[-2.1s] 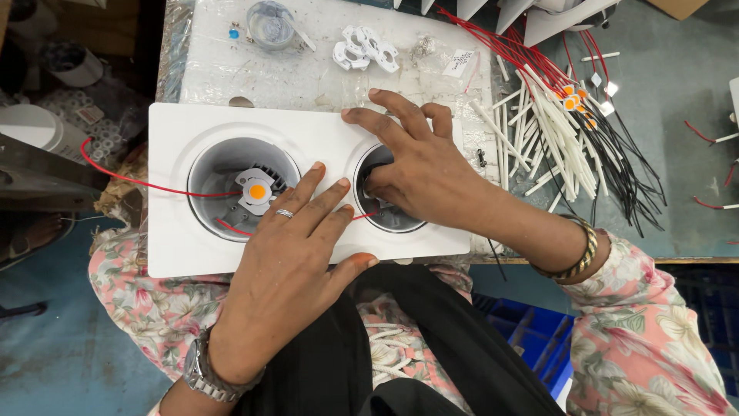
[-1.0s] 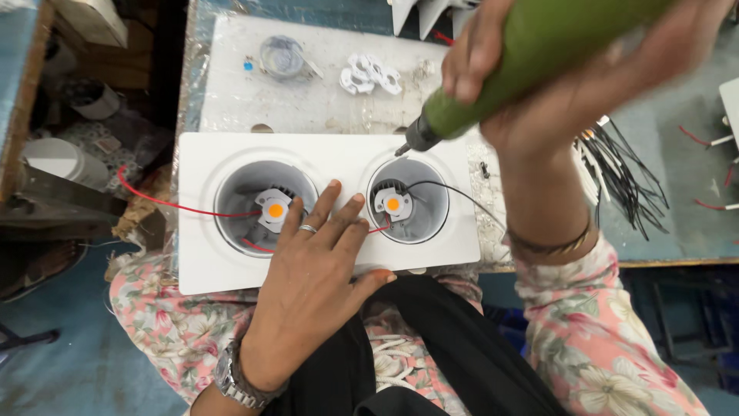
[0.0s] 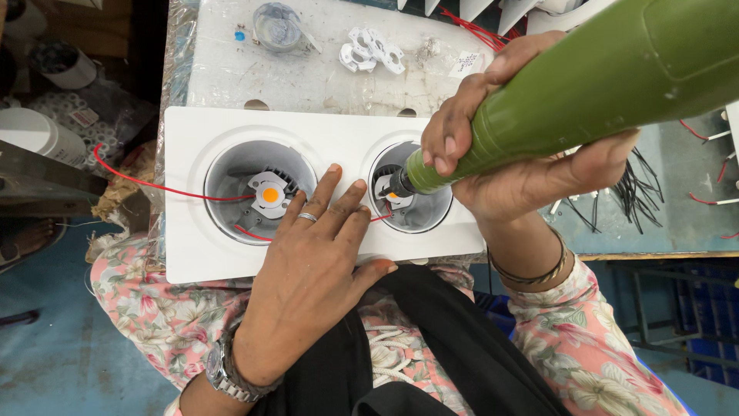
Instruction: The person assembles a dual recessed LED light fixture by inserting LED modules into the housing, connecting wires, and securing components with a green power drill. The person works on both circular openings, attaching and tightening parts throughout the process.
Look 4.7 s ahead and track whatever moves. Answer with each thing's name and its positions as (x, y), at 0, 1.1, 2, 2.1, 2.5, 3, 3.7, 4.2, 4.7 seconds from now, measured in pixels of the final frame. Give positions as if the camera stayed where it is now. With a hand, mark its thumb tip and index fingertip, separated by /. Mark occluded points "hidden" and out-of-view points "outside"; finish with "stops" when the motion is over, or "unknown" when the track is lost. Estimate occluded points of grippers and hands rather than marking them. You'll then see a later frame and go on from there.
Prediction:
white dual LED light fixture with wires: (329, 192) (331, 201) (341, 201) (341, 202) (350, 196) (348, 190) (351, 193) (346, 190) (343, 191)
green power drill: (583, 83) (569, 74) hidden hidden hidden hidden hidden hidden hidden
left hand: (391, 268)/(362, 215) (389, 267)/(364, 219) (426, 153)/(394, 126) (427, 148)/(397, 119) (415, 135)/(390, 95) (411, 126)/(382, 97) (422, 124)/(390, 109) (415, 123)/(381, 113) (418, 126)/(383, 110)
right hand: (649, 143)/(500, 79) (577, 150)/(448, 98) (503, 164)/(497, 147) (451, 187)/(450, 160) (401, 178)/(417, 155) (479, 183)/(458, 162) (482, 201)/(489, 193) (422, 181)/(415, 177) (417, 186)/(409, 180)

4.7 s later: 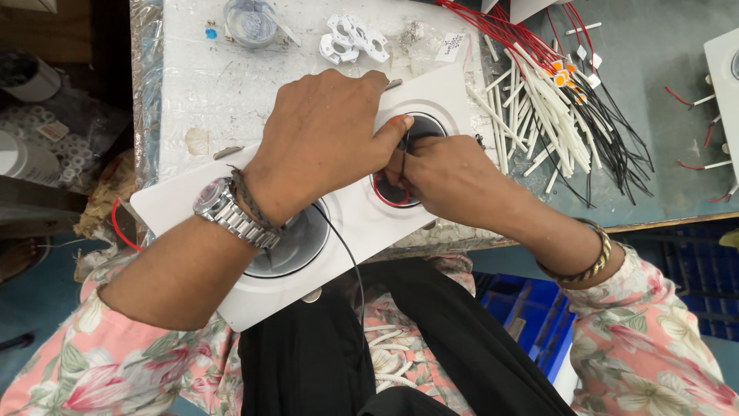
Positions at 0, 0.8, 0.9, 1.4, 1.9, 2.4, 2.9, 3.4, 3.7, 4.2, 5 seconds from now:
white dual LED light fixture with wires: (333, 196) (336, 187) (331, 175) (324, 167) (321, 171) (334, 174) (375, 201) (364, 205) (351, 164) (336, 124) (410, 182)
left hand: (406, 121)/(367, 107) (394, 120)/(368, 86) (386, 106)/(360, 73) (374, 101)/(338, 81) (372, 110)/(348, 83) (296, 133)/(260, 102) (302, 225)/(262, 200) (311, 225)/(280, 199) (255, 187)/(246, 170) (225, 147)/(237, 128) (348, 130)/(357, 120)
right hand: (410, 182)/(401, 176) (476, 186)/(467, 167) (503, 198)/(498, 193) (430, 193)/(416, 205) (451, 299)/(462, 314) (475, 232)/(467, 199) (480, 167)/(464, 151) (407, 255)/(396, 242) (448, 228)/(435, 224) (307, 218)/(301, 177) (398, 252)/(390, 209)

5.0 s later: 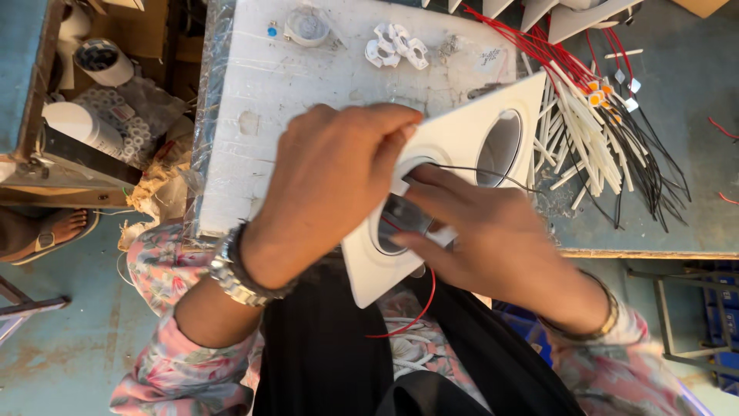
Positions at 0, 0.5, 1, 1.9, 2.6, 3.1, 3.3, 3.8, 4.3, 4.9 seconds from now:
white dual LED light fixture with wires: (450, 179) (419, 166) (402, 153) (393, 152) (398, 149) (403, 149) (403, 136) (398, 136) (400, 140) (400, 120)
left hand: (403, 125)/(410, 118) (340, 115)/(348, 106) (309, 112)/(318, 103) (309, 111)/(316, 102) (309, 111)/(318, 101) (312, 104)/(319, 93) (307, 96)/(313, 85) (301, 97)/(309, 89) (305, 101)/(311, 91) (331, 90)/(306, 116)
right hand: (425, 246)/(423, 205) (455, 220)/(444, 204) (442, 216)/(442, 203) (359, 187)/(335, 189) (365, 193)/(355, 194) (363, 194)/(355, 193) (420, 204)/(415, 188) (398, 222)/(397, 220) (461, 304)/(460, 303) (397, 201)/(389, 193)

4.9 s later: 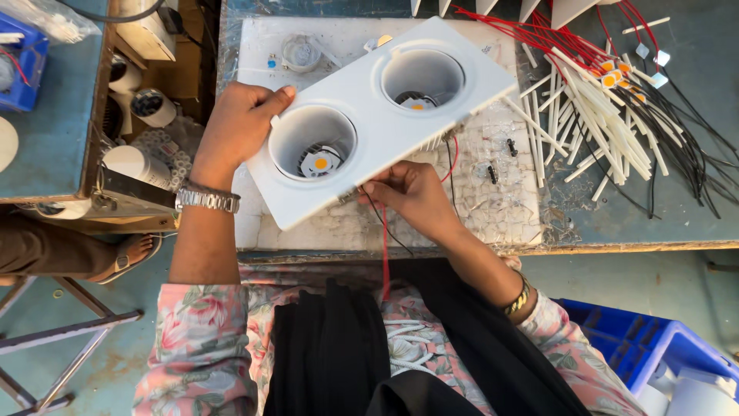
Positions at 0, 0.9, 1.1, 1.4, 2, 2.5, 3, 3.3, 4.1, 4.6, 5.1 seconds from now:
white dual LED light fixture with wires: (369, 111) (381, 156) (396, 150) (411, 165) (382, 131) (398, 127) stops
white wire sleeve: hidden hidden hidden hidden hidden hidden hidden (620, 35) (451, 241) (446, 238) (449, 235)
left hand: (292, 93)/(279, 121) (297, 105)/(290, 118) (308, 122)/(291, 107) (338, 157)/(310, 107) (294, 117)/(281, 98) (395, 222)/(396, 223) (395, 217)/(395, 213) (403, 211)/(410, 208) (397, 198)/(388, 192) (402, 201)/(395, 193) (406, 215)/(400, 207)
right hand: (371, 188)/(364, 181) (376, 211)/(372, 194) (390, 220)/(388, 202) (406, 227)/(403, 214) (385, 217)/(377, 222) (434, 269)/(431, 274) unknown

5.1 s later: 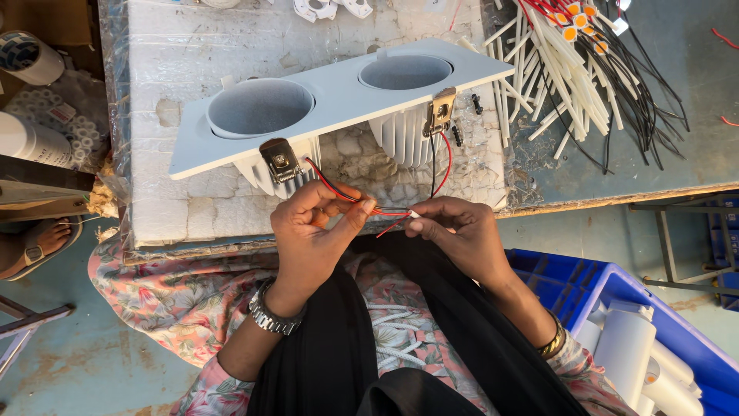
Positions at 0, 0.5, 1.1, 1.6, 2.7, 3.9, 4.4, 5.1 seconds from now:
white dual LED light fixture with wires: (338, 102) (338, 102) (338, 102) (338, 102) (361, 99) (357, 99) (389, 161) (350, 158)
white wire sleeve: (416, 215) (413, 216) (385, 176) (342, 162) (342, 166) (328, 164) (330, 212) (381, 227)
left hand: (365, 206)/(357, 196) (371, 210)/(363, 201) (347, 171)/(382, 173) (219, 205)/(197, 186) (265, 163)/(246, 154) (280, 182)/(252, 126) (300, 329)/(285, 240) (291, 198)/(278, 214)
right hand: (419, 222)/(413, 213) (414, 222)/(409, 211) (397, 192)/(400, 180) (346, 170)/(349, 160) (342, 177)/(342, 165) (331, 174)/(341, 168) (371, 235)/(363, 220) (395, 239)/(386, 234)

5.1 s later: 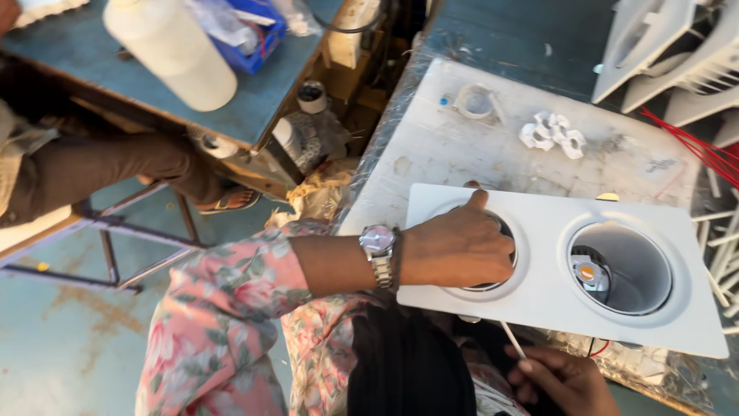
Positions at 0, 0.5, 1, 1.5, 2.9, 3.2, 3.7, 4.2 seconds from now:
white dual LED light fixture with wires: (545, 260) (526, 261) (520, 271) (509, 250) (496, 282) (519, 246) (587, 238) (587, 238)
white wire sleeve: (513, 339) (497, 361) (507, 356) (485, 325) (504, 364) (483, 330) (544, 300) (544, 300)
left hand: (485, 267)/(469, 273) (470, 258)/(456, 266) (606, 254)/(599, 202) (617, 230)/(608, 212) (616, 284)/(638, 242) (617, 246)/(630, 215) (698, 295)/(685, 287) (610, 378)/(604, 381)
right hand: (522, 358)/(512, 350) (522, 393)/(523, 401) (563, 404)/(555, 388) (569, 330)/(605, 318) (544, 364)/(572, 338) (565, 338)/(561, 334) (600, 344)/(591, 349) (613, 407)/(605, 410)

